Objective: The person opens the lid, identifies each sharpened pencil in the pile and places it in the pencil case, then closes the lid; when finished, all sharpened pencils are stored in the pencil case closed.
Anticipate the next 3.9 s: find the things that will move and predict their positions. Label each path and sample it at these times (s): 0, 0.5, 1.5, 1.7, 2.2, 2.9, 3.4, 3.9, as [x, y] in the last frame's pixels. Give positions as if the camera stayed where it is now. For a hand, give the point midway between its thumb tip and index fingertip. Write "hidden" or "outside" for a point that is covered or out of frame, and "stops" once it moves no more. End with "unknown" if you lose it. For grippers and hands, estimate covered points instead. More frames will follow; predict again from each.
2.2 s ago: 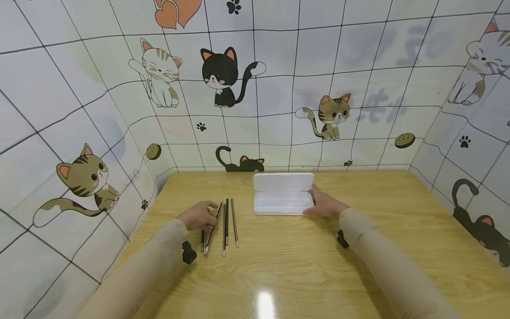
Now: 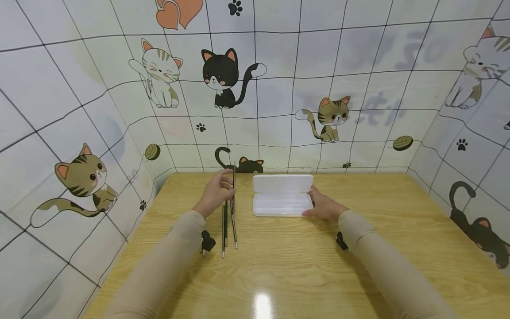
dark pencil with eraser: [233, 191] [241, 183] [252, 177] [254, 178] [256, 178] [258, 180] [262, 180] [268, 180]
left hand: [238, 180] [243, 173] [256, 169] [257, 169] [259, 170] [263, 176] [266, 177] [271, 181]

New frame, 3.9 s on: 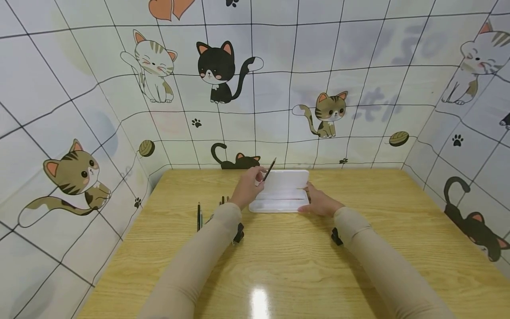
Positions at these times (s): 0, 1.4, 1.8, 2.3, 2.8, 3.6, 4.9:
dark pencil with eraser: [265, 176] [279, 197] stops
black pencil: [198, 216] [198, 216] [198, 216] [198, 216] [198, 216] [202, 229] [191, 226]
left hand: [268, 177] [267, 184] [235, 184] [212, 190] [200, 204] [205, 221] [200, 212]

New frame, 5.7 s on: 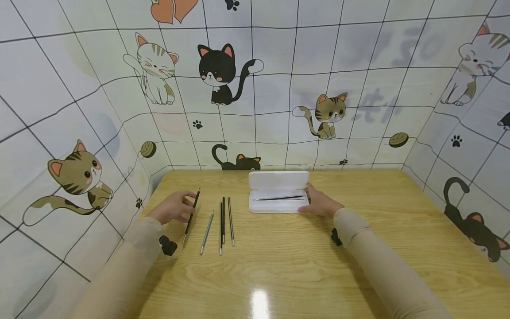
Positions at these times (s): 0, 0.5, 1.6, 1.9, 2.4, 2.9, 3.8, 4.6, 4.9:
black pencil: [191, 217] [193, 207] [205, 197] [210, 194] [217, 188] [229, 180] [245, 178] [254, 178] [254, 178]
left hand: [199, 203] [200, 196] [210, 187] [215, 184] [221, 178] [233, 174] [249, 170] [258, 170] [258, 172]

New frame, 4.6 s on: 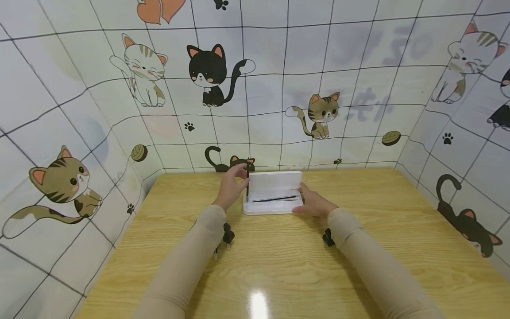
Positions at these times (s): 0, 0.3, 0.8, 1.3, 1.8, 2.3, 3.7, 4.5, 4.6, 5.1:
black pencil: [248, 180] [248, 180] [247, 178] [247, 177] [252, 183] [267, 190] [273, 197] stops
left hand: [251, 172] [252, 173] [251, 170] [252, 169] [258, 175] [264, 180] [255, 201] [248, 192] [248, 191] [244, 185]

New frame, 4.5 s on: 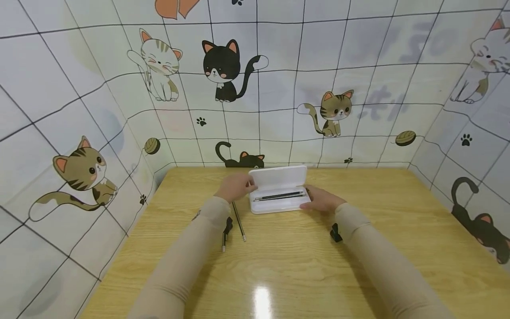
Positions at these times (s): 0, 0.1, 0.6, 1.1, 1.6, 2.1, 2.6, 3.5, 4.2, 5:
teal pencil: hidden hidden hidden hidden [210, 229] [210, 229] [210, 229] [208, 228] [204, 230] [202, 221]
left hand: [258, 188] [258, 187] [254, 181] [251, 181] [244, 180] [212, 197] [216, 214] [215, 218] [211, 219] [210, 210]

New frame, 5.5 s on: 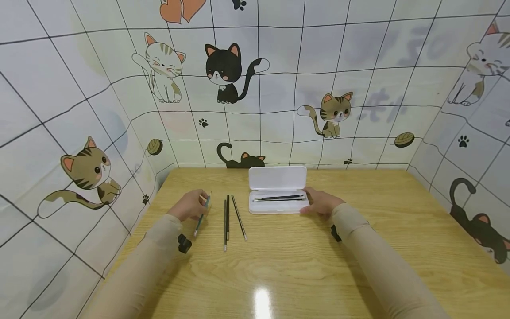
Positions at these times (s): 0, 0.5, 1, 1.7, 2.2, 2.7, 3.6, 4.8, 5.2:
teal pencil: [202, 215] [204, 209] [207, 202] [210, 198] [214, 192] [219, 188] [229, 184] [242, 181] [247, 180]
left hand: [211, 205] [212, 197] [214, 191] [217, 187] [220, 182] [225, 178] [234, 176] [247, 173] [252, 172]

